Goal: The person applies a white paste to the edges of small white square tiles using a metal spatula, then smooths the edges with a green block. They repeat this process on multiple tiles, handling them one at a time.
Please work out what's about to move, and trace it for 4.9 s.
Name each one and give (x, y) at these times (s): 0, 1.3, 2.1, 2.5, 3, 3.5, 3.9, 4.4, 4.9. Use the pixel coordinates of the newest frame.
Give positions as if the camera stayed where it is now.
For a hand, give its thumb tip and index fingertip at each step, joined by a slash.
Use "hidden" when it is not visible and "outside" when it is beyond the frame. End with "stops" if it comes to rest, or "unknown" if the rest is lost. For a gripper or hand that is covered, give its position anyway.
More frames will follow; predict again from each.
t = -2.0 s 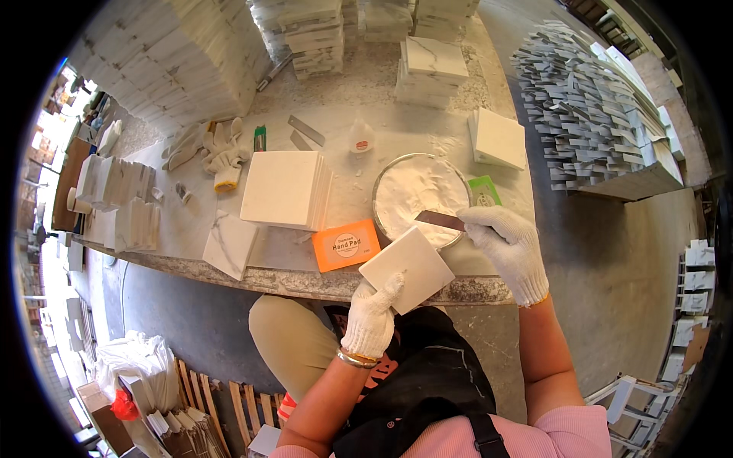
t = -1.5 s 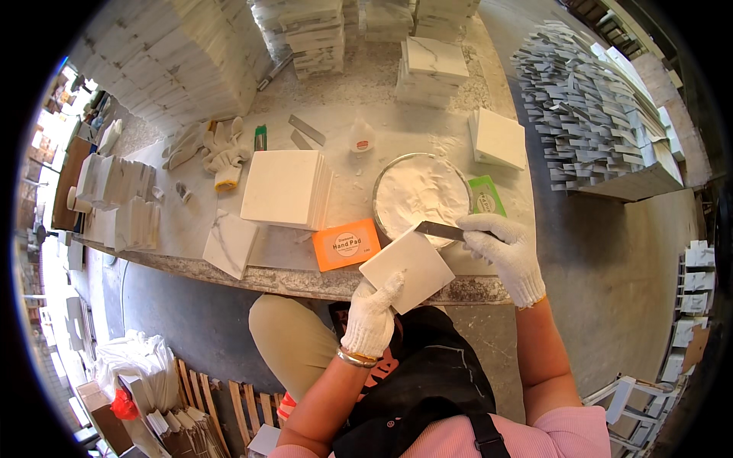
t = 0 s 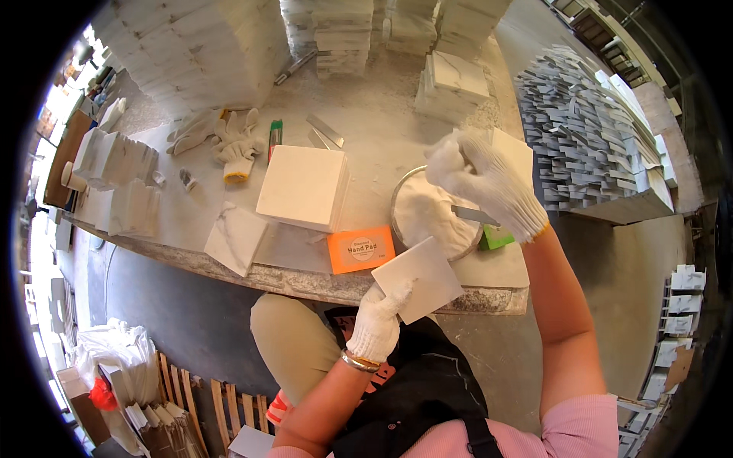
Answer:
white square tile: (418, 279) (417, 279) (418, 281) (418, 281) (414, 282) (410, 263) (441, 226) (513, 279) (511, 271)
flat metal spatula blade: (473, 214) (473, 214) (473, 214) (473, 214) (468, 214) (468, 219) (522, 234) (560, 292) (548, 292)
small clear bottle with red label: (441, 158) hidden (387, 146) (380, 151) stops
left hand: (406, 284)/(407, 267) (404, 285)/(402, 265) (405, 287)/(405, 268) (406, 286)/(407, 268) (403, 282)/(404, 262) (408, 257)/(405, 243) (444, 235)/(430, 204) (527, 269)/(514, 255) (516, 261)/(529, 237)
right hand: (444, 175)/(438, 158) (474, 264)/(472, 236) (390, 158)/(392, 143) (433, 156)/(432, 137) (479, 218)/(473, 207) (484, 225)/(475, 211) (526, 244)/(527, 227) (558, 307)/(552, 298) (547, 304)/(542, 297)

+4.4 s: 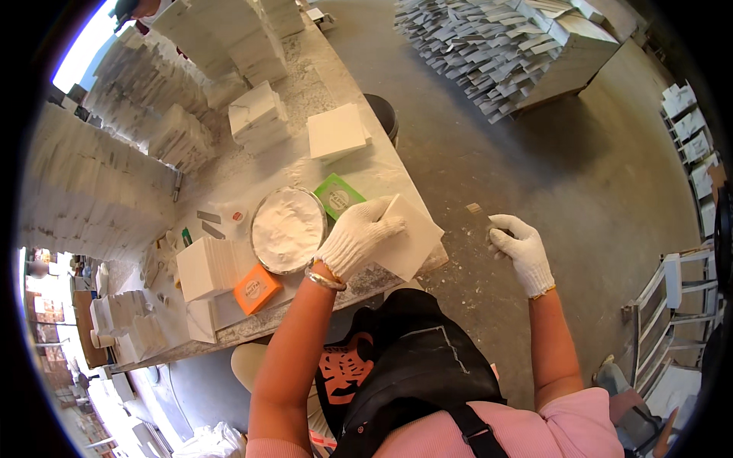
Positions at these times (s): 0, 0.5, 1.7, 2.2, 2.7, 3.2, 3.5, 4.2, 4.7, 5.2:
white square tile: (403, 237) (410, 227) (411, 225) (412, 225) (411, 226) (413, 225) (413, 224) (416, 224) stops
flat metal spatula blade: (480, 215) (465, 223) (438, 230) (436, 228) (446, 224) (435, 226) (435, 226) (461, 226) (441, 223) (439, 227)
left hand: (403, 222)/(398, 212) (410, 214)/(409, 183) (415, 260)/(400, 207) (415, 260)/(400, 206) (415, 259)/(400, 207) (415, 259)/(400, 205) (416, 258)/(400, 206) (424, 256)/(405, 204) (429, 260)/(412, 211) (422, 261)/(408, 208)
right hand: (493, 231)/(486, 222) (478, 234)/(471, 230) (458, 243)/(451, 227) (455, 248)/(450, 228) (467, 240)/(460, 221) (455, 243)/(447, 225) (454, 242)/(446, 225) (466, 230)/(456, 218) (446, 235)/(433, 222) (446, 236)/(431, 225)

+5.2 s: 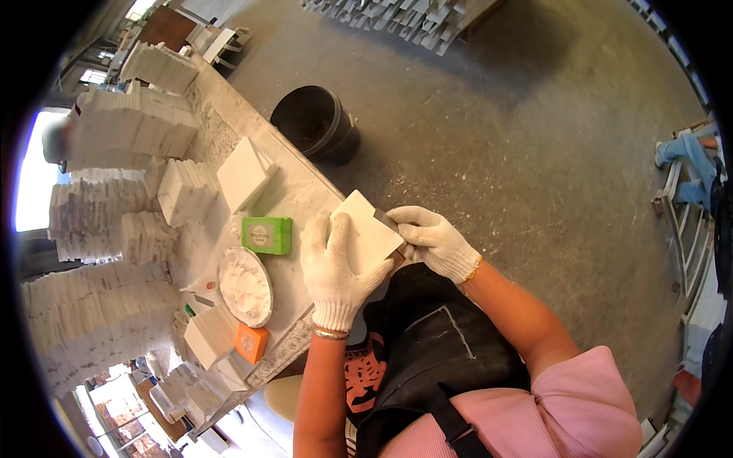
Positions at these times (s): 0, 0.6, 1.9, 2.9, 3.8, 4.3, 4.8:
white square tile: (363, 231) (363, 231) (362, 231) (339, 235) (344, 242) stops
flat metal spatula blade: (386, 220) (390, 218) (400, 234) hidden (328, 250) (336, 241) (334, 247)
left hand: (384, 262)/(342, 216) (383, 260)/(343, 216) (381, 261)/(342, 215) (340, 255)/(326, 234) stops
right hand: (400, 224)/(383, 217) (408, 228)/(393, 220) (420, 255)/(416, 241) (435, 253)/(423, 236) (341, 225)/(330, 222) (358, 223)/(346, 216) (354, 224)/(340, 221)

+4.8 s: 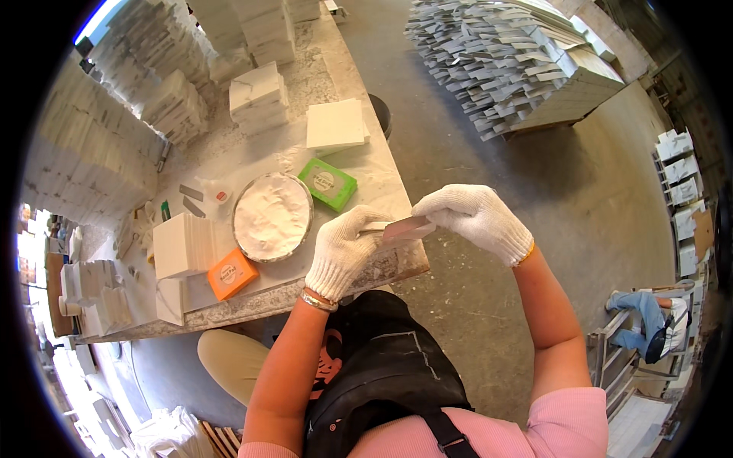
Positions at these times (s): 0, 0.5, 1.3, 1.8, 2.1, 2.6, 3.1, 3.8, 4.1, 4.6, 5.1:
flat metal spatula blade: (404, 227) (405, 214) (423, 224) (426, 223) (453, 202) (448, 223) (416, 217) (414, 214) (418, 211) (413, 227) (411, 224)
left hand: (385, 237)/(381, 219) (388, 235)/(385, 219) (384, 238)/(386, 222) (386, 234)/(385, 219) (386, 216)/(381, 197) (404, 212)/(398, 174) (409, 257)/(387, 204) (406, 246)/(388, 203) stops
right hand: (434, 218)/(423, 210) (434, 225)/(428, 211) (436, 235)/(435, 216) (432, 237)/(433, 219) (466, 230)/(466, 209) (463, 233)/(456, 223) (436, 219)/(429, 209) (426, 228)/(422, 215) (436, 224)/(431, 212) stops

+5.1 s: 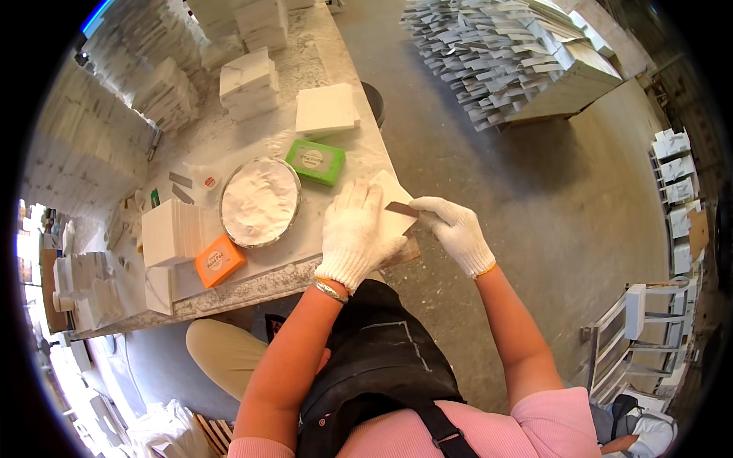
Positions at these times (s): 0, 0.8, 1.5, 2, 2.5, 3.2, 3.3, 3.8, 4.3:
white square tile: (383, 207) (369, 201) (370, 206) (370, 206) (369, 205) (368, 203) (369, 204) (369, 299) (333, 299)
flat metal spatula blade: (402, 210) (428, 207) (471, 248) (472, 263) (284, 211) stops
left hand: (398, 235)/(376, 184) (382, 225)/(362, 185) (438, 254)/(424, 224) (413, 279)/(412, 281) (386, 321)/(380, 298) (344, 302)/(339, 286) (344, 305)/(336, 286) (364, 318)/(351, 261) (320, 295)/(331, 271)
right hand: (424, 214)/(418, 202) (443, 228)/(437, 208) (474, 279)/(480, 241) (477, 285)/(477, 255) (308, 209)/(303, 200) (376, 236)/(388, 183) (380, 234)/(390, 183) (400, 264)/(388, 274) (353, 170)/(367, 153)

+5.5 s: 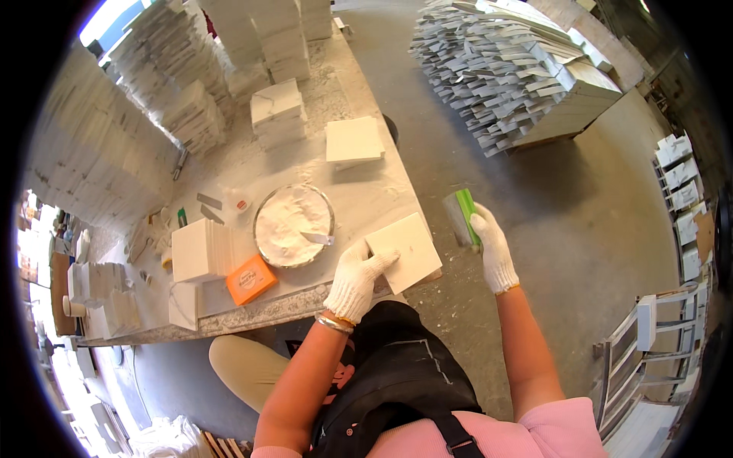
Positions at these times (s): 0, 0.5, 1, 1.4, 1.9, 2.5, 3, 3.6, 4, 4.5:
white square tile: (403, 252) (417, 230) (420, 228) (418, 229) (418, 230) (418, 230) (417, 233) (422, 239) stops
green sanding block: (463, 219) (465, 233) (451, 225) (450, 225) (454, 231) (454, 226) (472, 234) (462, 229) stops
left hand: (395, 252)/(395, 239) (406, 240)/(380, 205) (420, 260)/(407, 214) (421, 259)/(407, 216) (421, 261)/(407, 215) (423, 262)/(407, 219) (428, 269)/(401, 225) (425, 279)/(422, 228) stops
right hand: (473, 218)/(469, 204) (477, 233)/(464, 222) (452, 233)/(458, 211) (452, 233)/(455, 212) (456, 243)/(458, 220) (455, 243)/(456, 217) (478, 238)/(471, 225) (460, 235)/(472, 217) (461, 237)/(476, 217) (455, 234)/(469, 216)

